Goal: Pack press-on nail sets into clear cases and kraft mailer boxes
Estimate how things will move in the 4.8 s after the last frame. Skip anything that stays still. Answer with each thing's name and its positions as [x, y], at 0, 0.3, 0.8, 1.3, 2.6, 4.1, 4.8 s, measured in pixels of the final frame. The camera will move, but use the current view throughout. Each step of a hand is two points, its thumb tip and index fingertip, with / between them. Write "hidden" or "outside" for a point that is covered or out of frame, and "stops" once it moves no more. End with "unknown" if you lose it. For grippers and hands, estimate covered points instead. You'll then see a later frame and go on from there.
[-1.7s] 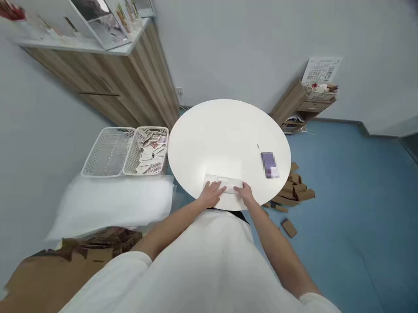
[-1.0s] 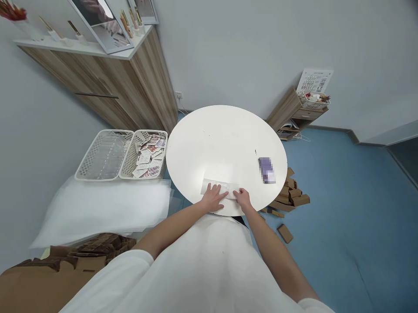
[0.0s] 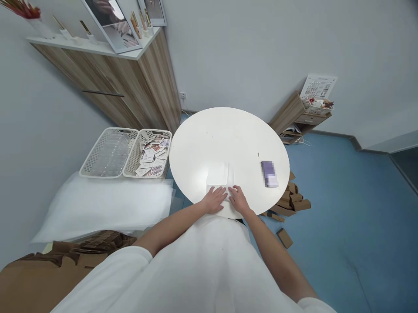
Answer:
left hand: [223, 208]/[228, 195] [207, 199]/[200, 188] [208, 193]/[206, 193] [221, 195]/[222, 196] [220, 210]/[222, 190] [220, 199]/[218, 187] [214, 191]/[209, 182]
right hand: [232, 198]/[229, 189] [226, 199]/[225, 188] [223, 199]/[221, 187] [222, 198]/[222, 190] [225, 207]/[222, 194] [225, 203]/[226, 189] [218, 192]/[219, 182]

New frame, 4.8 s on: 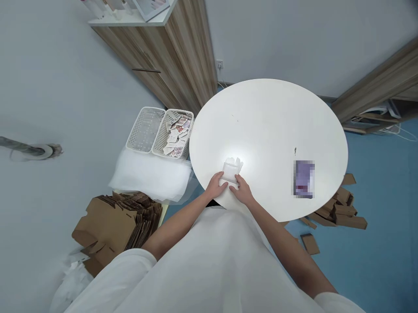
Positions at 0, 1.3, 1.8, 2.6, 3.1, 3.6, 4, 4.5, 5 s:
white foam wrap packet: [231, 171] [201, 143] stops
kraft mailer box: [104, 231] [104, 231] [104, 231] [104, 231] [104, 231] [104, 231] [103, 234] [100, 236] [89, 234]
left hand: [226, 183]/[224, 173] [199, 159]/[193, 144] [200, 177]/[193, 162] [148, 224]/[149, 215] [114, 251]/[115, 240] [112, 257]/[114, 246] [122, 253]/[119, 244] [112, 252]/[120, 250] [93, 267]/[108, 259]
right hand: [230, 186]/[234, 174] [201, 156]/[209, 142] [216, 178]/[221, 163] [168, 213]/[167, 203] [139, 231]/[134, 220] [137, 228]/[136, 222] [110, 230]/[118, 215] [119, 254]/[119, 243] [109, 218]/[125, 202]

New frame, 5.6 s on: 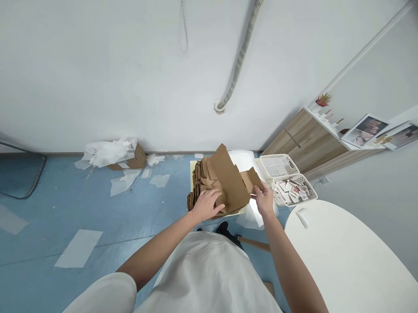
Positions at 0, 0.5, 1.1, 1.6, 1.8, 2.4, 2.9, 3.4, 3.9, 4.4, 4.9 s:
kraft mailer box: [230, 181] [263, 182] [336, 263] [342, 300] [342, 296] [340, 290] [342, 293] [336, 290] [337, 291] [331, 291] [330, 292]
left hand: [223, 204]/[223, 195] [236, 195]/[224, 179] [298, 238]/[296, 234] [318, 265]/[313, 254] [315, 262]/[310, 251] [310, 256]/[308, 247] [304, 291]/[320, 291] [306, 287]/[328, 280] [307, 286]/[333, 280] [303, 282]/[326, 284] [302, 275]/[307, 249]
right hand: [254, 186]/[254, 179] [290, 203]/[291, 196] outside/[378, 311] outside outside outside outside outside/[369, 312] outside outside/[347, 312] outside/[342, 310]

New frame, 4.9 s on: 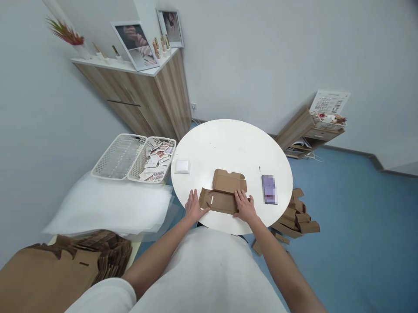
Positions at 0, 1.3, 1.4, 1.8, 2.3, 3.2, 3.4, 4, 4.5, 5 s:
kraft mailer box: [225, 193] [226, 194] [226, 194] [226, 194] [226, 194] [223, 194] [224, 195] [227, 194] [231, 189] [233, 181]
left hand: [209, 209]/[199, 190] [211, 204]/[211, 204] [210, 205]/[211, 204] [211, 204]/[210, 200] [219, 216]/[216, 190] [222, 219]/[215, 193] [222, 220]/[215, 194] [225, 218]/[215, 192] [221, 204]/[216, 201] [223, 202]/[217, 193]
right hand: [235, 216]/[235, 192] [234, 218]/[233, 194] [234, 218]/[233, 194] [234, 218]/[233, 193] [234, 217]/[233, 193] [240, 205]/[239, 201] [239, 208]/[239, 204] [239, 208]/[241, 203] [244, 209]/[243, 202] [245, 204]/[245, 196]

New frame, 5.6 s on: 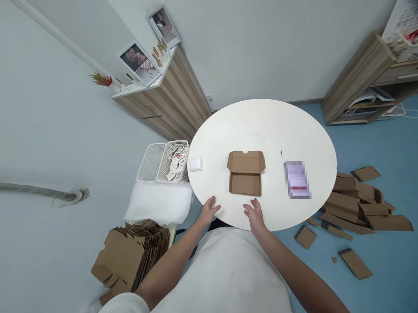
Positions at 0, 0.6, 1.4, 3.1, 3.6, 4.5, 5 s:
white foam wrap packet: [196, 164] [196, 164] [199, 168] [244, 185] [244, 185] hidden hidden
kraft mailer box: [246, 174] [246, 174] [246, 174] [246, 173] [245, 180] [246, 196] [245, 195]
left hand: [218, 205]/[215, 195] [195, 178]/[192, 173] [197, 174]/[196, 170] [226, 166]/[229, 166] [219, 173]/[230, 173] [232, 202]/[233, 195] [234, 208]/[231, 196]
right hand: [246, 204]/[254, 198] [206, 181]/[212, 176] [200, 173]/[206, 166] [271, 164]/[268, 163] [270, 172]/[261, 170] [259, 209]/[261, 194] [257, 217]/[262, 201]

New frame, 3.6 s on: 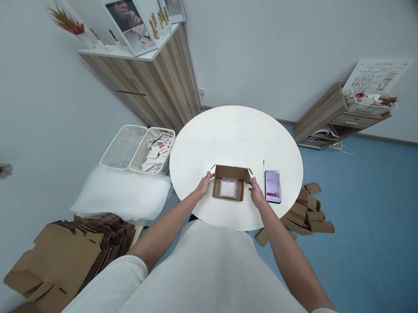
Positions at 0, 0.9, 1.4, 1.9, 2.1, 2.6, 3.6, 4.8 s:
kraft mailer box: [230, 182] [229, 197] [227, 197] [227, 197] [229, 195] [230, 191] [230, 190] [224, 196]
left hand: [208, 172]/[217, 173] [216, 202]/[217, 195] [217, 208]/[214, 196] [217, 212]/[215, 193] [216, 202]/[215, 190] [215, 192]/[214, 183] [217, 189]/[216, 180] [210, 203]/[209, 194]
right hand: [255, 178]/[246, 175] [241, 211]/[243, 197] [237, 218]/[242, 203] [238, 218]/[239, 201] [241, 212]/[245, 195] [245, 199]/[245, 188] [246, 193]/[245, 185] [239, 211]/[239, 201]

